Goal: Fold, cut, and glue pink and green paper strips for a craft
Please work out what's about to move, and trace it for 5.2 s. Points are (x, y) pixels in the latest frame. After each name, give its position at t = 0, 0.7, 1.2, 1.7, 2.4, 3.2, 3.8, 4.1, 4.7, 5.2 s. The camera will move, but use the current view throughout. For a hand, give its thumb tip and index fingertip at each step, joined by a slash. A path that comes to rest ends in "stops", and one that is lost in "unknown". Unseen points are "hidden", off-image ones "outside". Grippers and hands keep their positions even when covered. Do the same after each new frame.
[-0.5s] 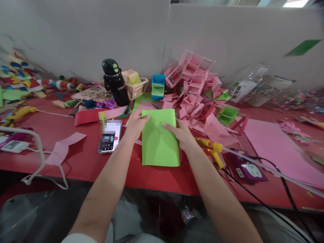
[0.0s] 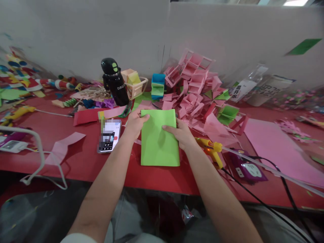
green paper sheet: (159, 138) (159, 138) (157, 136) (154, 138) (155, 141) (158, 137) (156, 135) (156, 134) (155, 135) (154, 153)
right hand: (162, 127)/(165, 120) (162, 126)/(166, 120) (166, 122)/(168, 123) (172, 117)/(172, 122) (178, 114)/(178, 121) (175, 114)/(175, 124) (173, 115)/(171, 122) (170, 117)/(170, 123) (169, 119)/(169, 123) (158, 131)/(160, 134)

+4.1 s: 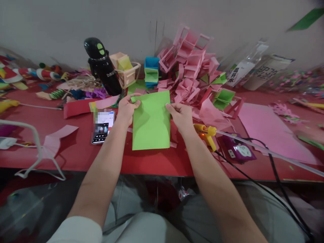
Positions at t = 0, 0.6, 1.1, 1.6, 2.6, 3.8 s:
green paper sheet: (151, 122) (151, 123) (150, 141) (150, 139) (144, 131) (149, 122)
left hand: (142, 100)/(140, 94) (140, 105)/(140, 99) (152, 106)/(150, 110) (149, 105)/(147, 110) (135, 100)/(135, 104) (149, 105)/(151, 108)
right hand: (165, 103)/(165, 110) (164, 106)/(164, 110) (153, 119)/(155, 122) (152, 117)/(156, 123) (157, 118)/(159, 124) (164, 103)/(164, 107)

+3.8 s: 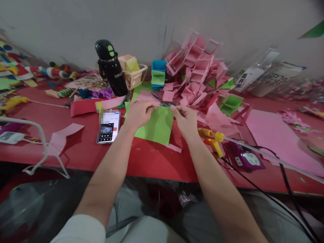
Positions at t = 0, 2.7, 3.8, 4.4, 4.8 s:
left hand: (155, 107)/(157, 110) (150, 105)/(146, 107) (151, 100)/(147, 104) unknown
right hand: (171, 106)/(171, 111) (170, 109)/(170, 109) (175, 106)/(171, 109) (175, 105)/(172, 108) (177, 104)/(174, 109)

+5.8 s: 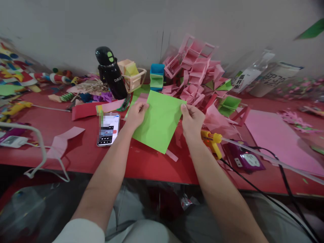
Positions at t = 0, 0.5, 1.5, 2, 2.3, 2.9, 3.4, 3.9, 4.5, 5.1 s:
green paper sheet: (158, 122) (158, 121) (156, 172) (169, 167) (164, 173) (166, 183) (145, 171) (142, 145) (166, 158) (154, 161)
left hand: (148, 104)/(146, 112) (146, 105)/(145, 111) (161, 147)/(163, 148) (113, 153)/(113, 151) (133, 154)/(133, 150) (150, 159)/(151, 158) (122, 146)/(123, 144) (106, 143)/(104, 142) (173, 192)/(155, 145) (120, 163)/(119, 144)
right hand: (181, 103)/(179, 109) (180, 105)/(179, 108) (173, 148)/(168, 149) (192, 148)/(188, 149) (183, 151)/(180, 151) (161, 161)/(158, 163) (176, 156)/(175, 159) (173, 154)/(171, 146) (175, 144)/(170, 142) (178, 146)/(179, 143)

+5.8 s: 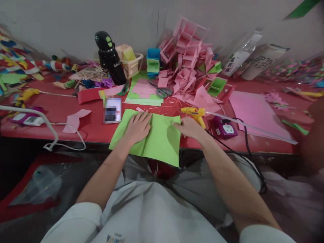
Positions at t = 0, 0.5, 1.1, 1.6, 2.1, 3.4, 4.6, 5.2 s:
green paper sheet: (149, 136) (149, 136) (149, 133) (150, 132) (150, 129) (152, 122) (152, 123) (157, 123)
right hand: (174, 125)/(179, 132) (174, 126)/(182, 133) (172, 126)/(179, 134) (175, 126)/(180, 133) (174, 126)/(180, 133) (172, 124)/(176, 129) (171, 132)/(178, 137) (172, 131)/(181, 137)

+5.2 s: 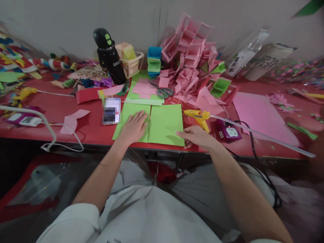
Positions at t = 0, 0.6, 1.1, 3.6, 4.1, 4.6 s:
green paper sheet: (157, 125) (166, 126) (168, 125) (163, 126) (160, 127) (143, 137)
green paper half sheet: hidden (133, 122) (133, 122) (140, 78) (142, 88) (140, 85)
left hand: (146, 123)/(147, 115) (146, 123)/(147, 115) (146, 123)/(148, 114) (140, 83)/(140, 82) (137, 98)/(131, 86) unknown
right hand: (173, 134)/(182, 140) (173, 138)/(182, 142) (175, 139)/(182, 141) (164, 151)/(166, 136) (173, 142)/(162, 143) (167, 151)/(168, 147)

